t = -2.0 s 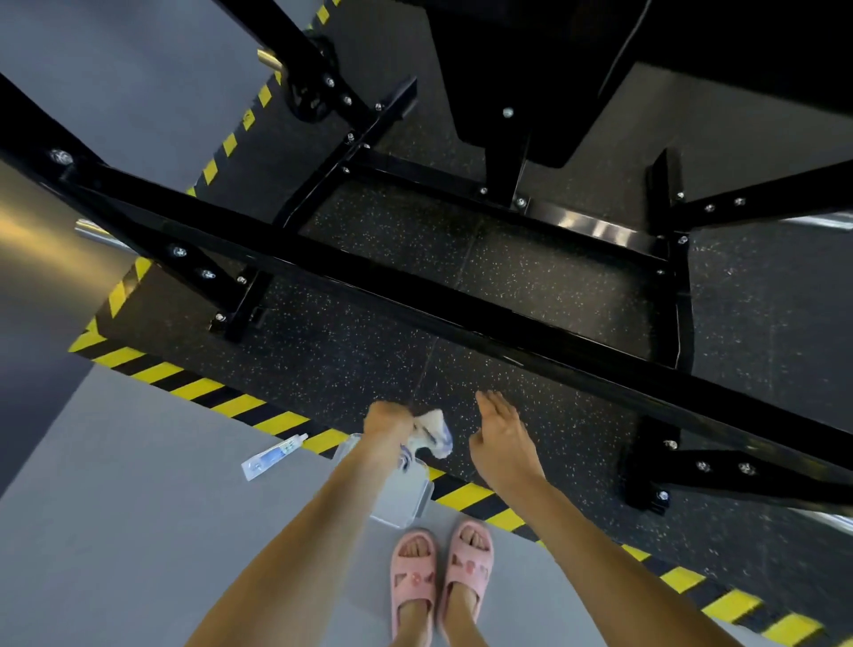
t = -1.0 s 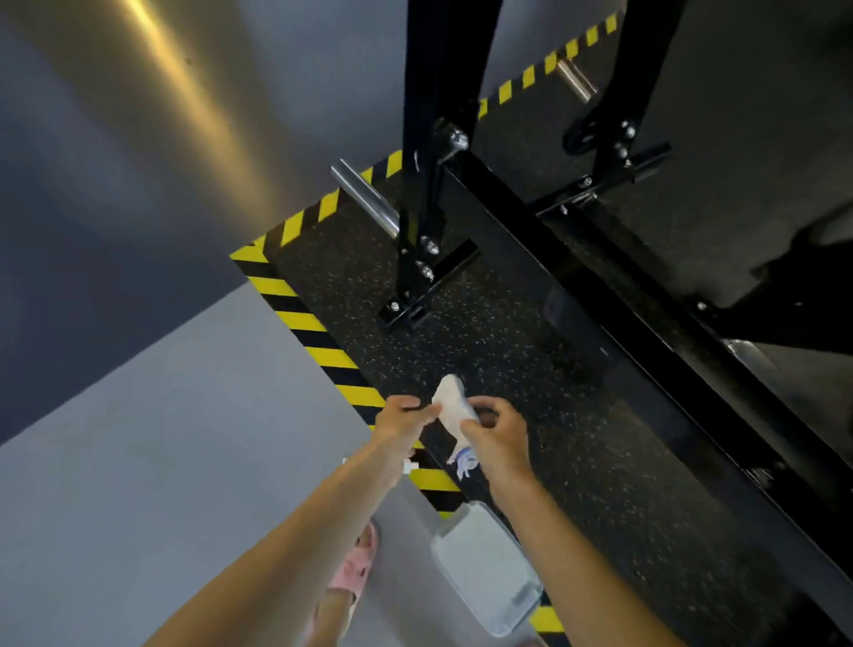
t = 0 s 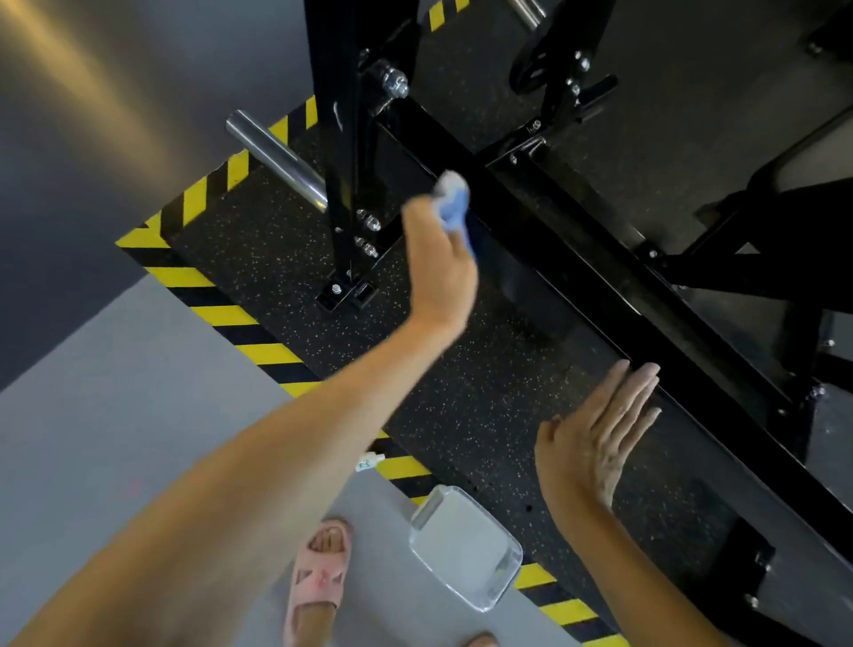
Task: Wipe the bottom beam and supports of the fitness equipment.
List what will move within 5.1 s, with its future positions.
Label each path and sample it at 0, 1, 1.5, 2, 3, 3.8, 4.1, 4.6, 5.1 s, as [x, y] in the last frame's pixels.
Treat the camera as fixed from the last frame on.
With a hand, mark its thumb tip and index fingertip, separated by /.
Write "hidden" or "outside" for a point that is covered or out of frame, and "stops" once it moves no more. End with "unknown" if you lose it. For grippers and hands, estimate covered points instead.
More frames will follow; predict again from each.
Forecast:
blue and white cloth: [452, 203] [519, 287] [546, 315] [566, 317] [714, 458] [671, 431] [821, 576] [755, 565] [566, 315]
left hand: [447, 227]/[453, 212] [517, 322]/[525, 302] [538, 346]/[546, 327] [562, 338]/[565, 329] [705, 491]/[708, 468] [672, 458]/[667, 438] [781, 588]/[847, 588] [719, 544]/[737, 526] [555, 333]/[566, 317]
right hand: [569, 420]/[637, 368] [642, 501]/[691, 441] [655, 502]/[697, 444] [663, 520]/[695, 464] [737, 579]/[790, 543] [762, 602]/[845, 582] [814, 641]/outside [752, 615]/[805, 566] [663, 553]/[745, 510]

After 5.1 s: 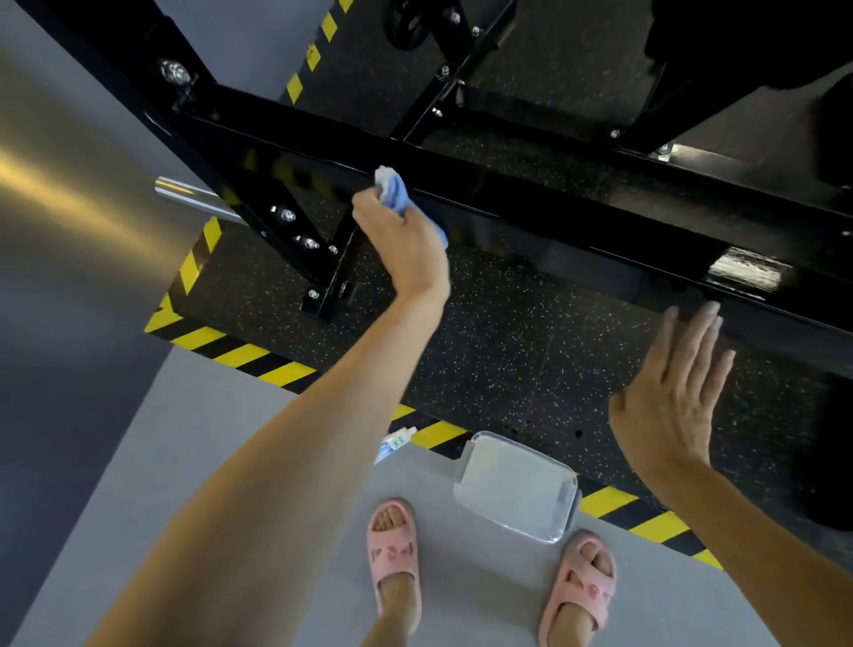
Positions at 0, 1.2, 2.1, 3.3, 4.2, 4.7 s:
blue and white cloth: [396, 195] outside outside hidden outside outside
left hand: [401, 217]/[395, 196] outside outside unknown
right hand: [632, 395]/[682, 312] outside outside outside outside outside

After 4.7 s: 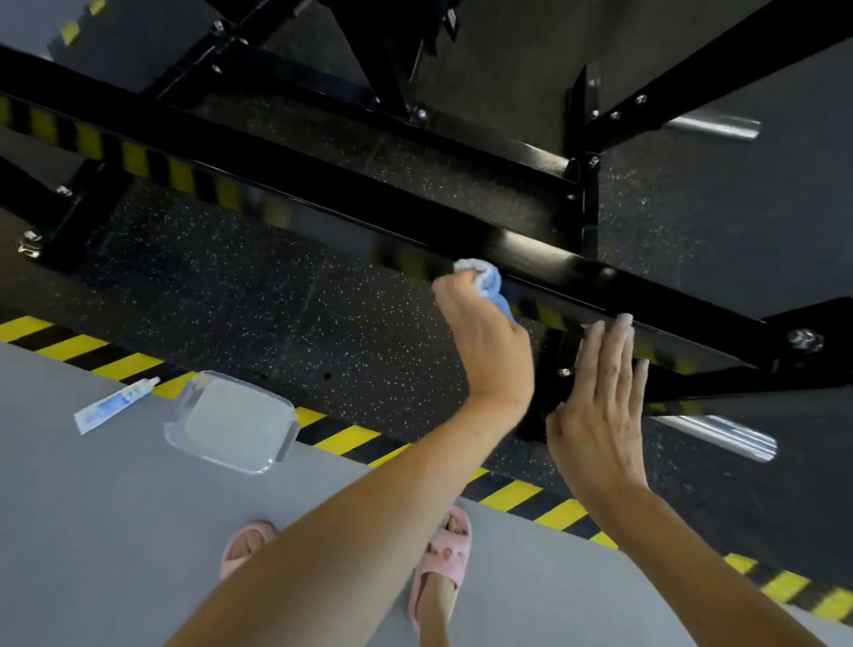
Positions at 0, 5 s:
right hand: [569, 408]/[606, 325] [525, 406]/[551, 328]

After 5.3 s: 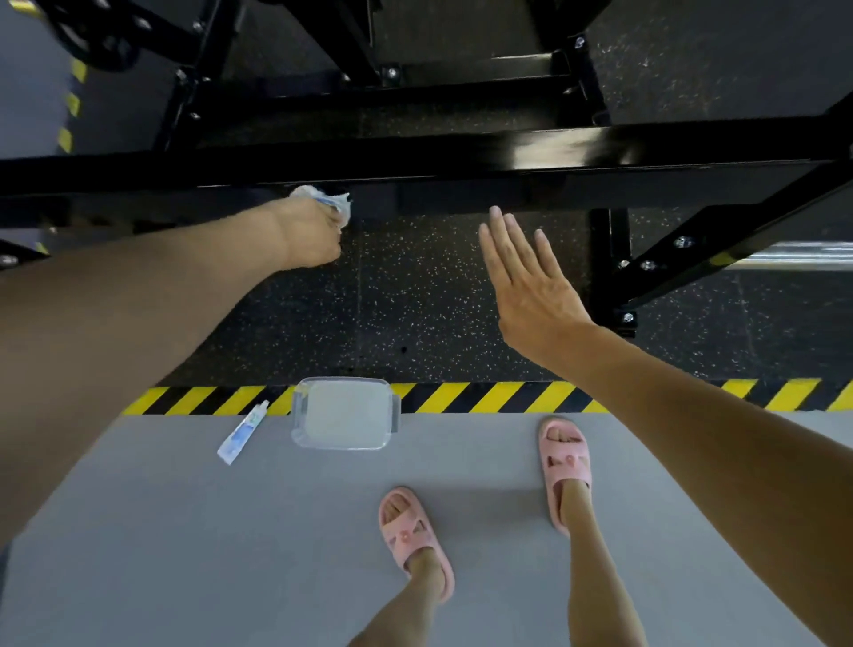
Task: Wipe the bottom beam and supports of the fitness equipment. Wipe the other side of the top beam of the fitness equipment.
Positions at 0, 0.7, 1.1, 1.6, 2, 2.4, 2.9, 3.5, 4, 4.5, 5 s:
blue and white cloth: hidden [351, 227] [169, 313] hidden hidden hidden hidden hidden hidden hidden hidden
right hand: [511, 293]/[493, 216] [427, 289]/[397, 217] [276, 316]/[292, 261] unknown

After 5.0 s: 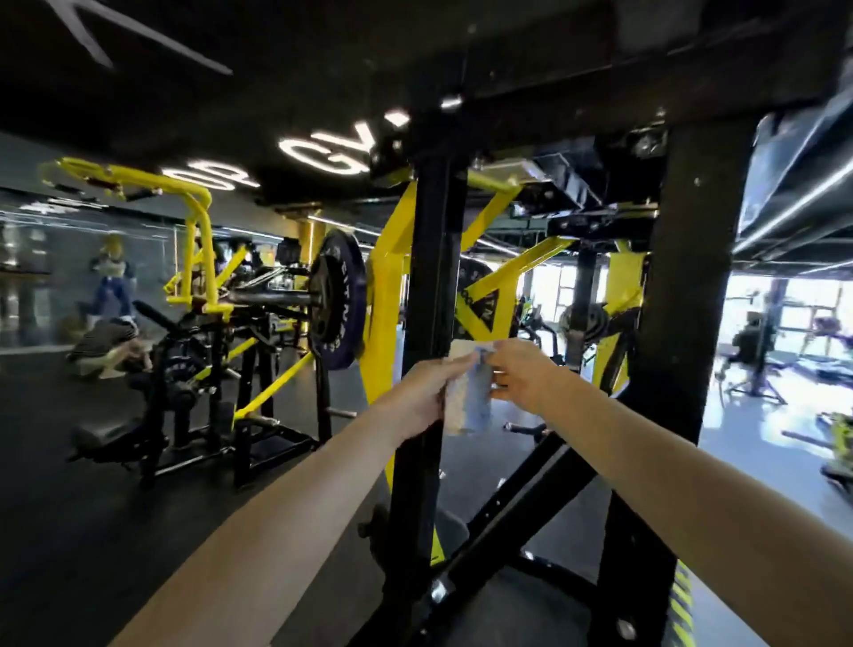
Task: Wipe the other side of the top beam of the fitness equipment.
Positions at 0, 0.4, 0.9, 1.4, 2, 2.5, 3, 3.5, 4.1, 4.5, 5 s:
blue and white cloth: [468, 391] [506, 264] [401, 101] [439, 94] [509, 89] [450, 86] [520, 93] [523, 88] [537, 79] [541, 88] [616, 107]
left hand: [485, 356]/[481, 368] [523, 229]/[521, 254] [410, 106]/[400, 114] [437, 100]/[428, 103] [499, 107]/[503, 96] [449, 100]/[443, 93] [516, 105]/[520, 91] [508, 113]/[522, 92] [529, 95]/[525, 92] [539, 109]/[541, 96] [594, 138]/[617, 108]
right hand: [482, 357]/[478, 355] [518, 235]/[522, 222] [493, 159]/[502, 115] [523, 161]/[535, 116] [540, 160]/[550, 103] [543, 155]/[555, 104] [535, 160]/[552, 106] [598, 160]/[615, 86] [614, 159]/[623, 88] [616, 159]/[624, 89] [621, 165]/[627, 94]

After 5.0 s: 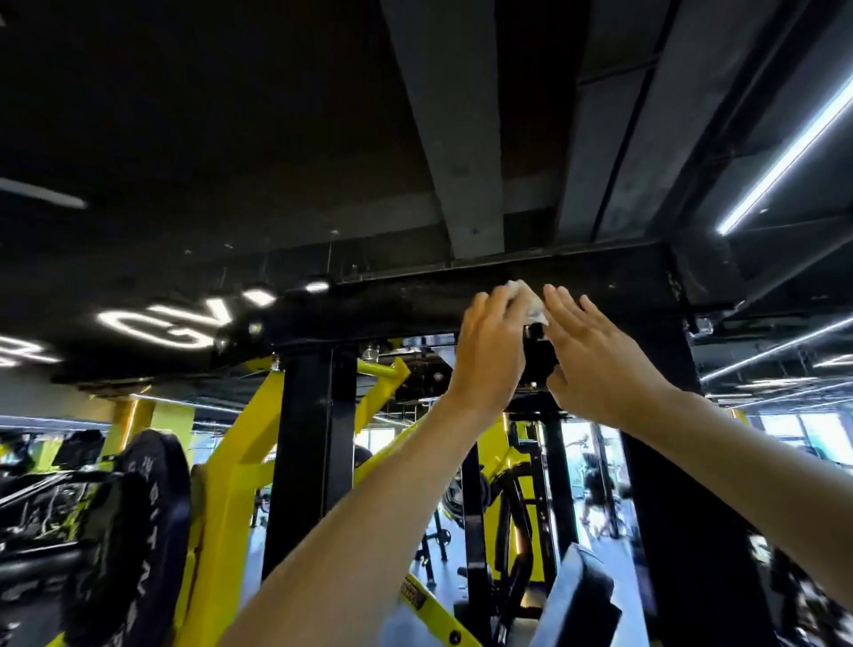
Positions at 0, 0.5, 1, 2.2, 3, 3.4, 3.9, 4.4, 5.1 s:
blue and white cloth: [528, 303] [483, 270] [604, 278] [629, 273] [394, 274] [287, 297] [238, 429] [271, 439] [237, 354]
left hand: [509, 332]/[529, 303] [465, 294]/[474, 272] [584, 304]/[606, 267] [678, 290]/[672, 235] [380, 307]/[386, 247] [275, 345]/[282, 288] [225, 412]/[247, 422] [274, 430]/[278, 403] [218, 351]/[223, 347]
right hand: [551, 364]/[539, 291] [592, 329]/[577, 275] [699, 334]/[680, 268] [697, 312]/[679, 280] [464, 354]/[473, 304] [382, 379]/[390, 323] [306, 383]/[326, 334] [288, 419]/[300, 419] [341, 349]/[349, 331]

